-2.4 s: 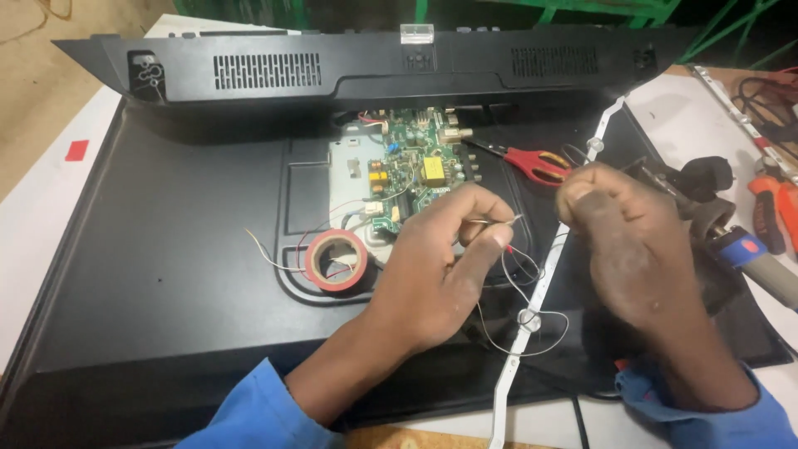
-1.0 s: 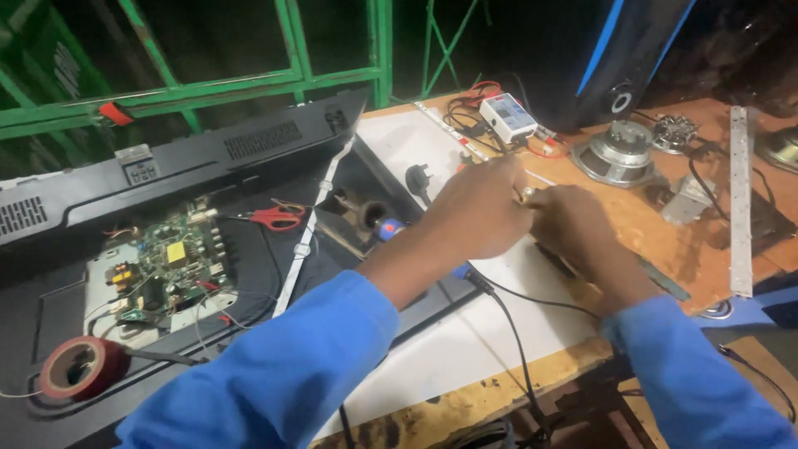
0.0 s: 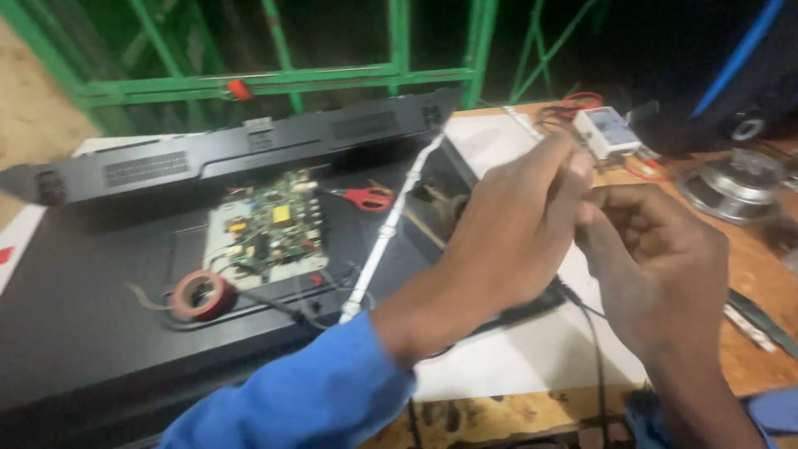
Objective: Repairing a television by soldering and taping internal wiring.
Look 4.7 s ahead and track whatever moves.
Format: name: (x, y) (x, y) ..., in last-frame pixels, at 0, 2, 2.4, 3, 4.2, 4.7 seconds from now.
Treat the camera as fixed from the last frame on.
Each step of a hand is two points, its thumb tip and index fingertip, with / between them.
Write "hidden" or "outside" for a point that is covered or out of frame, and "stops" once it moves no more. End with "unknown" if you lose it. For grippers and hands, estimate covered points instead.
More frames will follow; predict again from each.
blue and grey soldering iron: hidden hidden (464, 218) (481, 234) (464, 241) (480, 242)
piece of solder wire: hidden (468, 257) (386, 248) (260, 234) (270, 233) (268, 232)
left hand: (579, 164)/(566, 196) (434, 289)/(434, 287) (243, 260)/(252, 260) (251, 243)/(245, 251) (261, 246)/(252, 258) (261, 245)/(252, 257)

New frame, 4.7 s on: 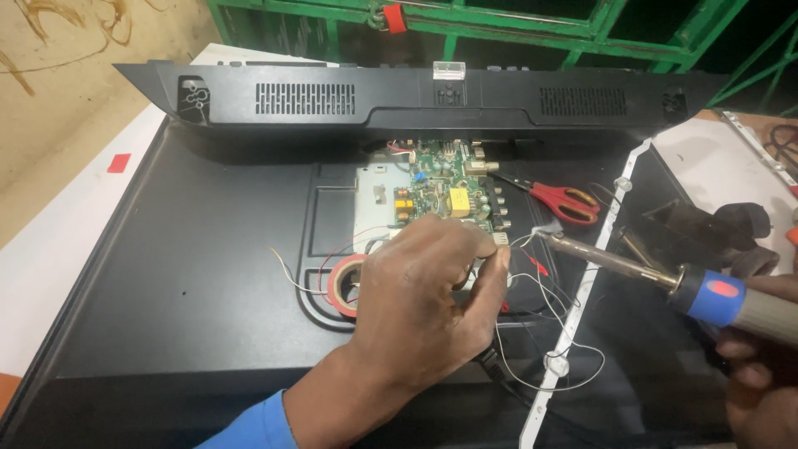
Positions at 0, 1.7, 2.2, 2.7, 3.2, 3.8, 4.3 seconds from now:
blue and grey soldering iron: (714, 297) (727, 281) (734, 274) outside outside outside (764, 290)
dark soldering iron stand: (704, 249) (704, 249) (704, 249) (704, 249) (707, 275) (688, 275) (678, 273)
piece of solder wire: (521, 239) (519, 240) (522, 240) (539, 232) hidden hidden hidden
left hand: (500, 255)/(488, 271) (500, 255)/(492, 262) (503, 254)/(495, 261) (521, 243)/(504, 260) outside (673, 407)/(727, 388) (680, 396)/(743, 385)
right hand: (763, 321)/(740, 284) (792, 292)/(763, 277) outside/(769, 277) outside outside outside (721, 346)/(764, 310)

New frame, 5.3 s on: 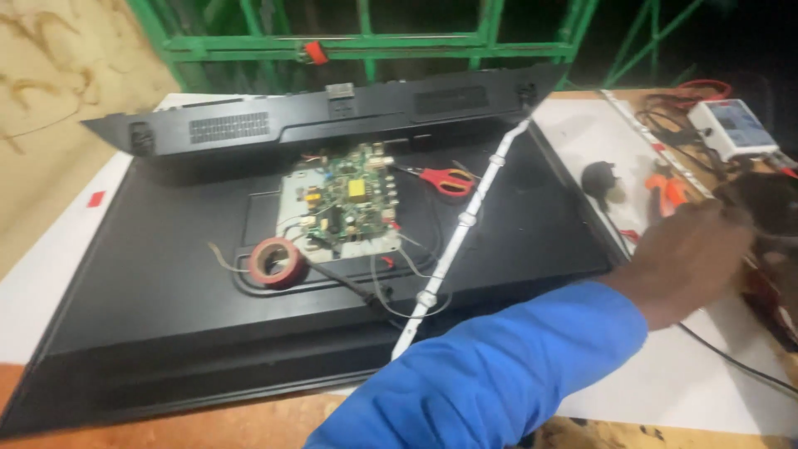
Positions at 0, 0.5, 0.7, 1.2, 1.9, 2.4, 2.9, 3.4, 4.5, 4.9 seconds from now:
red tape roll: (276, 263) (276, 263) (282, 261) (298, 254) (413, 202) (406, 205) (402, 209) (411, 221) (374, 209) (340, 230)
left hand: (713, 247)/(727, 242) (550, 263)/(563, 239) (327, 244)/(317, 234) (285, 268)/(283, 244) (377, 220)/(391, 193) (376, 230)/(384, 215) (395, 235)/(379, 226) (390, 231)/(384, 234) (368, 224)/(355, 229) (345, 208)/(354, 191)

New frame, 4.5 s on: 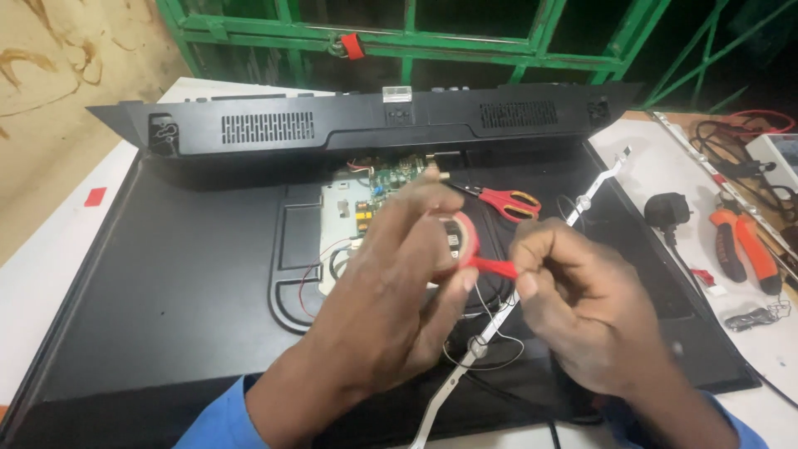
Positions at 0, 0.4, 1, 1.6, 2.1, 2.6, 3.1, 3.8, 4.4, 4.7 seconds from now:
red tape roll: (451, 244) (396, 265) (386, 273) (389, 279) (391, 284) (414, 255) (361, 266) (307, 278) (299, 285) (299, 285)
red-handled scissors: (503, 202) (503, 202) (500, 203) (497, 203) (598, 187) (554, 259) (550, 239) (498, 226) (480, 216) (470, 210)
piece of red tape: hidden hidden hidden hidden hidden (411, 205) (401, 180) (325, 224) (506, 200) (498, 219)
left hand: (469, 275)/(441, 275) (428, 247)/(434, 224) (402, 234)/(441, 257) (381, 237)/(438, 240) (367, 235)/(421, 214) (379, 241)/(430, 187) (380, 225)/(399, 161) (342, 267)/(346, 216) (489, 333)/(470, 186) (461, 258)/(461, 239)
right hand: (518, 276)/(526, 292) (549, 186)/(552, 191) (536, 219)/(524, 207) (511, 219)/(510, 199) (627, 223)/(577, 178) (581, 312)/(545, 267) (580, 276)/(557, 247) (509, 211)/(512, 222) (507, 215)/(498, 244) (474, 284)/(497, 257)

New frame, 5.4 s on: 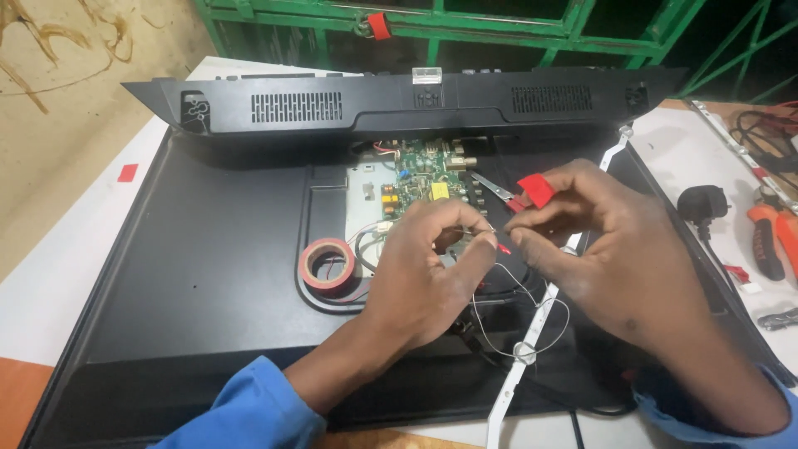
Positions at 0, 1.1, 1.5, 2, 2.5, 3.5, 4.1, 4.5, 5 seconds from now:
thin white wire: (505, 271) (504, 268) (504, 265) (502, 263) (496, 266) (490, 263) stops
piece of red tape: (536, 190) (517, 215) (531, 195) (529, 189) (501, 207) (488, 215) (489, 210) (477, 219) (473, 218)
left hand: (488, 240)/(484, 256) (489, 256)/(485, 264) (494, 252)/(487, 260) (492, 236)/(498, 256) (483, 235)/(489, 254) (469, 225)/(481, 240) (470, 228)/(473, 249) stops
right hand: (514, 239)/(529, 205) (504, 261)/(497, 205) (506, 256)/(516, 194) (504, 248)/(510, 203) (524, 230)/(478, 220) (515, 242)/(472, 224) (513, 240)/(484, 251) (507, 244)/(462, 217) (504, 247)/(463, 214)

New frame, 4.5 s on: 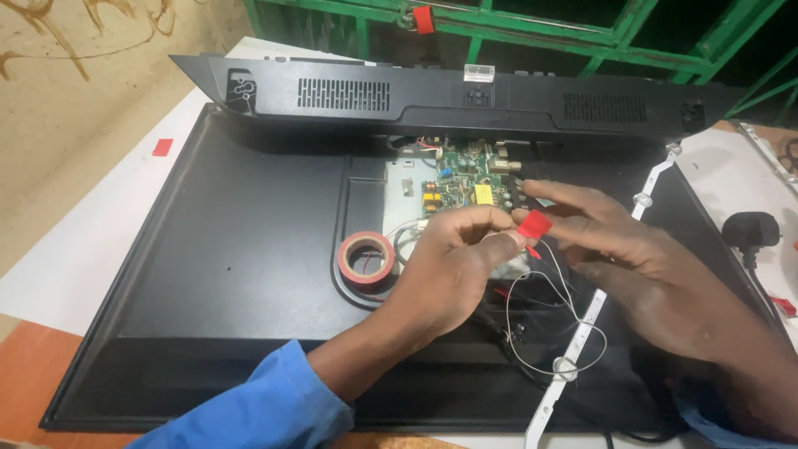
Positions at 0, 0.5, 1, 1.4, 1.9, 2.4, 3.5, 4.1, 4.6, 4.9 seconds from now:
thin white wire: (541, 274) (540, 272) (541, 271) (522, 276) (519, 278) (516, 311) (562, 296) (544, 281) (541, 281) (524, 281)
piece of red tape: (534, 226) (529, 225) (537, 218) (530, 215) (525, 221) (522, 232) (557, 272) (531, 237) (528, 232) (532, 228)
left hand: (526, 236)/(526, 253) (527, 230)/(523, 255) (531, 233)/(537, 253) (526, 233)/(527, 255) (524, 239)/(528, 261) (512, 260)/(502, 275) (542, 272)/(556, 263) (533, 240)/(516, 255) (530, 241)/(494, 231) (526, 236)/(493, 228)
right hand: (564, 254)/(515, 222) (560, 257)/(516, 219) (538, 254)/(534, 233) (538, 247)/(542, 225) (536, 246)/(535, 229) (528, 250)/(536, 248) (560, 265)/(541, 261) (545, 253)/(543, 273) (541, 247)/(541, 267) (542, 249)/(548, 246)

